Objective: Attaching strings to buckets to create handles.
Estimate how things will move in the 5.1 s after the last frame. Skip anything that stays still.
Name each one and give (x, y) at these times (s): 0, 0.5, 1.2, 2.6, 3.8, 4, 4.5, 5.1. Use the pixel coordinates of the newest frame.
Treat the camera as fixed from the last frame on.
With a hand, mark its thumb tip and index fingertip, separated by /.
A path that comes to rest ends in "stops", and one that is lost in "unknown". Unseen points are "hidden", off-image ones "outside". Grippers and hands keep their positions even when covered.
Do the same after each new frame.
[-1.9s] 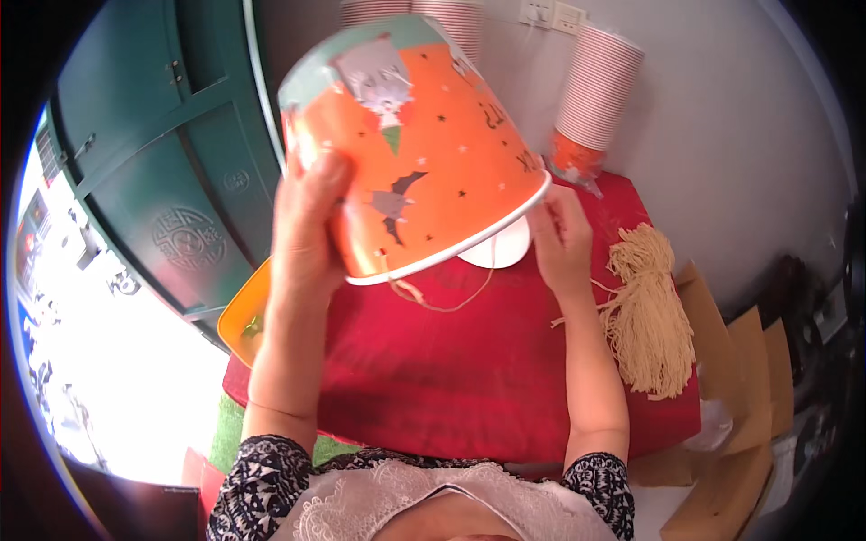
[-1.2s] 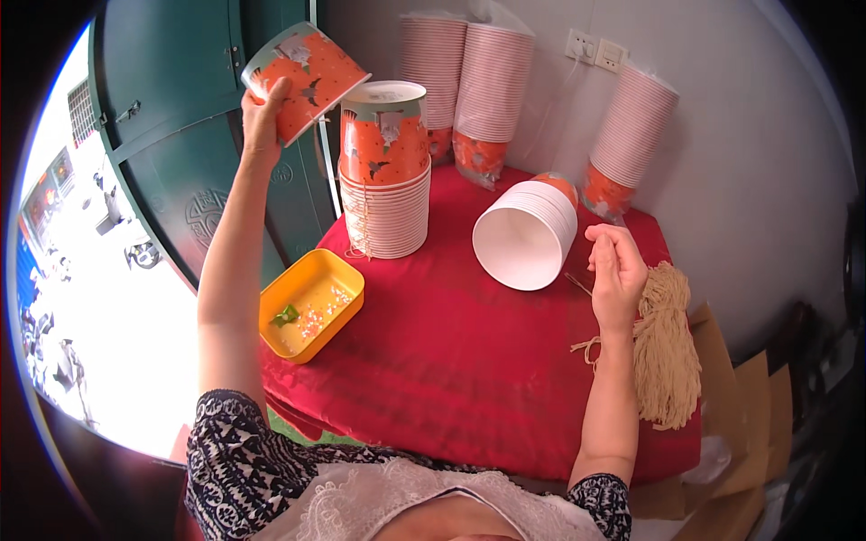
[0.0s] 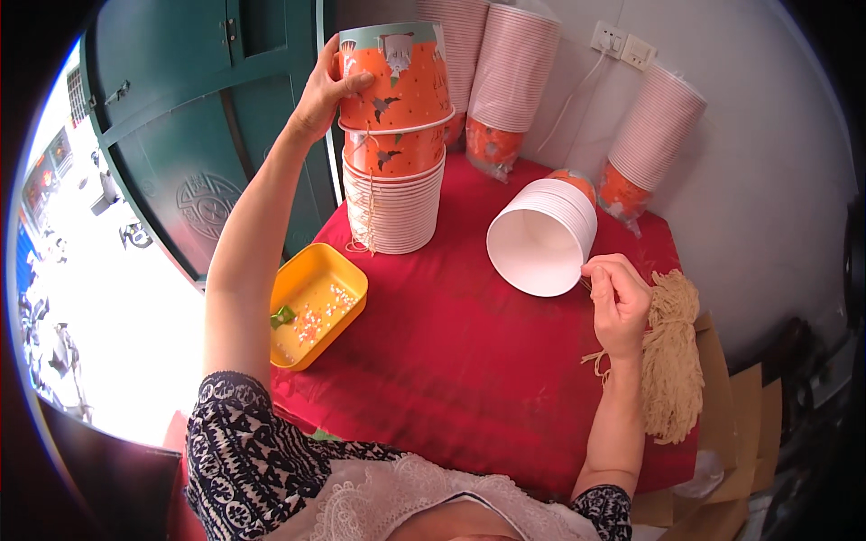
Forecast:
orange Halloween paper bucket: (394, 77) (397, 98) (397, 109) (406, 120) stops
orange Halloween paper bucket: (536, 252) (536, 252) (536, 252) (533, 248) (549, 262) (551, 273) (540, 304) (524, 316)
left hand: (373, 77)/(354, 38) (376, 105)/(353, 54) (382, 123)/(360, 66) (504, 204)/(487, 195) (508, 239)/(503, 235) (504, 263)/(508, 248) (480, 380)/(518, 363) (496, 521)/(531, 472)
right hand: (595, 268)/(590, 270) (599, 268)/(590, 271) (601, 268)/(593, 274) (564, 269)/(582, 276) (586, 284)/(589, 292) (585, 302)/(578, 303) (585, 323)/(575, 321) (577, 330)/(566, 333)

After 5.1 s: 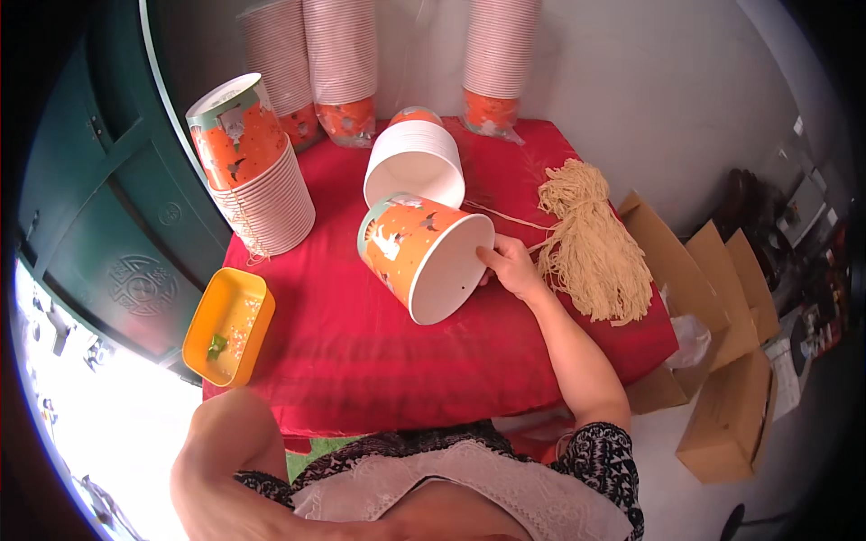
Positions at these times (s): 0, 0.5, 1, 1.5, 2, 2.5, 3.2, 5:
orange Halloween paper bucket: (425, 256) (417, 268) (399, 248) (396, 241) (386, 242) (392, 242) stops
left hand: (390, 445)/(374, 376) (370, 263)/(360, 258) (346, 259)/(349, 264) (355, 270)/(353, 266) (398, 303)/(394, 294) (402, 309)/(398, 301) (406, 308)/(399, 303) (396, 312)/(391, 308)
right hand: (478, 248)/(471, 255) (471, 246)/(463, 248) (469, 248)/(454, 257) (432, 276)/(432, 272) (422, 297)/(426, 292) (417, 307)/(422, 302) (417, 313)/(421, 306) (412, 314)/(417, 307)

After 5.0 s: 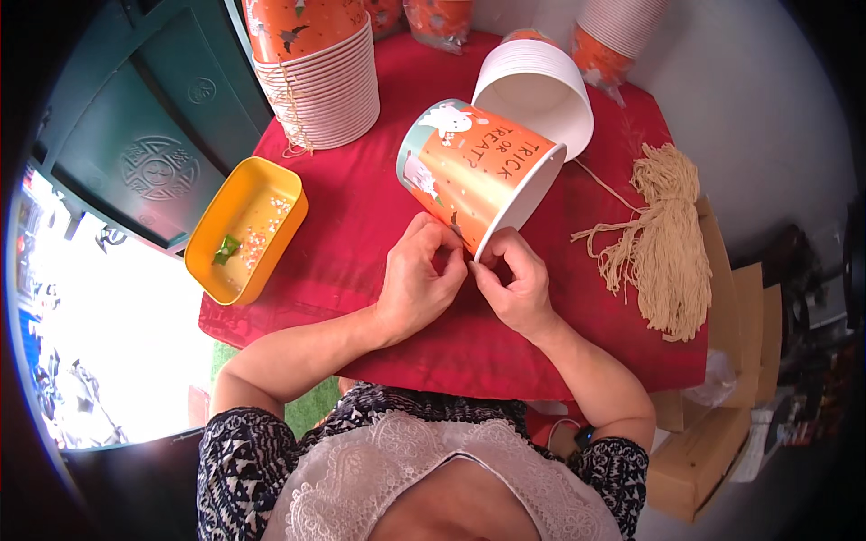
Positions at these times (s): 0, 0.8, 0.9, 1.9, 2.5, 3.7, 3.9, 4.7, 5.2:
piece of tan string: hidden hidden hidden hidden hidden (604, 226) (604, 226) (583, 214) (573, 225)
left hand: (456, 256)/(452, 249) (428, 280)/(432, 274) (430, 282)/(434, 276) (294, 215)/(288, 212) (401, 221)/(431, 143) (421, 210)/(443, 193) (427, 210)/(450, 189) (489, 275)/(483, 249) (484, 271)/(480, 265)
right hand: (474, 263)/(484, 257) (505, 249)/(503, 232) (509, 246)/(505, 230) (531, 231)/(518, 225) (594, 194)/(593, 187) (627, 257)/(633, 260) (621, 264)/(628, 268) (549, 227)/(541, 240) (537, 231)/(535, 254)

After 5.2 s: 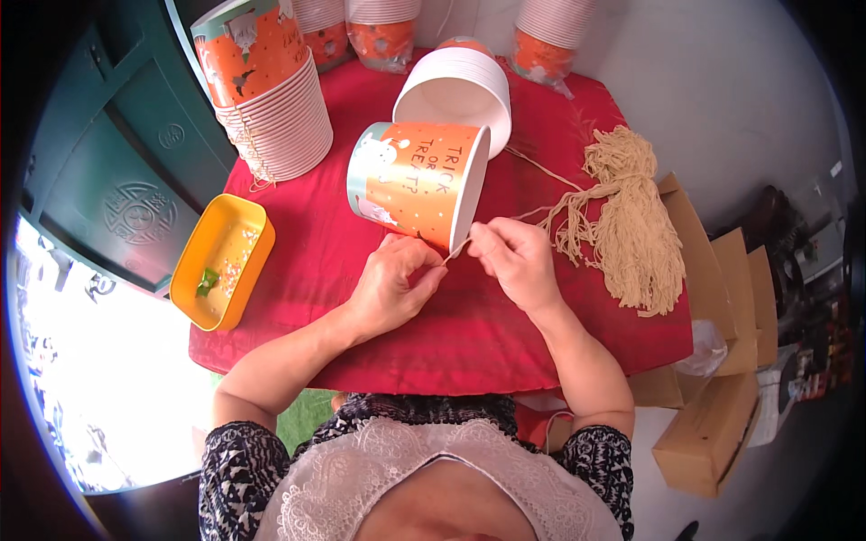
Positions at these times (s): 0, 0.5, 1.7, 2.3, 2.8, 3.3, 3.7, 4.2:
orange Halloween paper bucket: (418, 183) (418, 183) (405, 201) (401, 201) (404, 197) stops
piece of tan string: (521, 216) (520, 258) (532, 234) (529, 237) (524, 237) (514, 252) stops
left hand: (440, 274)/(435, 267) (436, 295)/(434, 288) (388, 268)/(388, 248) (438, 250)/(438, 241) (445, 240)/(433, 238) (425, 190)/(414, 203) stops
right hand: (480, 226)/(483, 249) (459, 292)/(468, 284) (451, 243)/(455, 250) (459, 244)/(460, 249) (466, 255)/(475, 265) (468, 276)/(483, 291) (467, 270)/(480, 286) (464, 265)/(476, 280)

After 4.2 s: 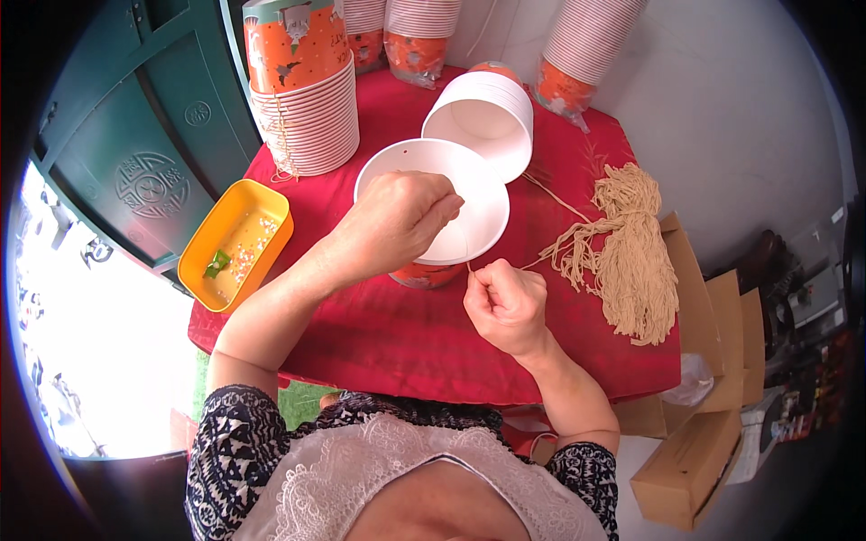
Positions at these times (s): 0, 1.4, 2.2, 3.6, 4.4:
orange Halloween paper bucket: (432, 211) (431, 209) (432, 210) (431, 210) (387, 197)
piece of tan string: (525, 266) (521, 270) (526, 270) (521, 269) (511, 252)
left hand: (451, 202)/(443, 210) (471, 268)/(458, 269) (462, 211)/(444, 221) (456, 268)/(449, 266) (409, 246)/(402, 244)
right hand: (477, 278)/(488, 292) (476, 280)/(483, 286) (476, 278)/(484, 290) (470, 277)/(474, 288) (434, 237)/(435, 257)

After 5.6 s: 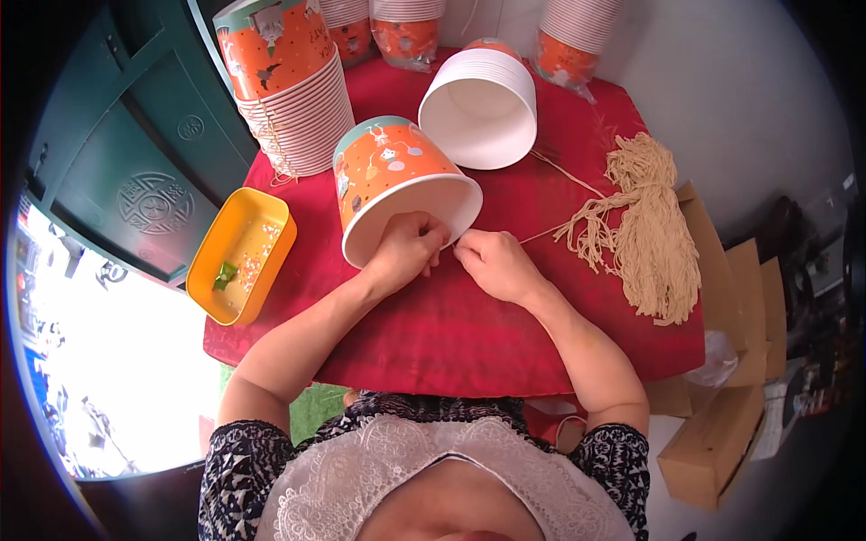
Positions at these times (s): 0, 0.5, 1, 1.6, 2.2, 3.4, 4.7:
orange Halloween paper bucket: (403, 189) (410, 188) (406, 187) (412, 186) (410, 185) (424, 178) (417, 183)
piece of tan string: (528, 239) (531, 237) (529, 226) (526, 226) (523, 241) (430, 336) (427, 340)
left hand: (446, 231)/(444, 244) (454, 246)/(450, 242) (452, 237)/(447, 241) (452, 239)/(447, 243) (451, 243)/(445, 240) (444, 248)/(459, 233) (443, 251)/(438, 245)
right hand: (462, 247)/(464, 250) (457, 234)/(455, 245) (479, 239)/(468, 223) (464, 237)/(464, 234) (450, 265)/(457, 262) (467, 234)/(462, 224) (465, 246)/(471, 243)

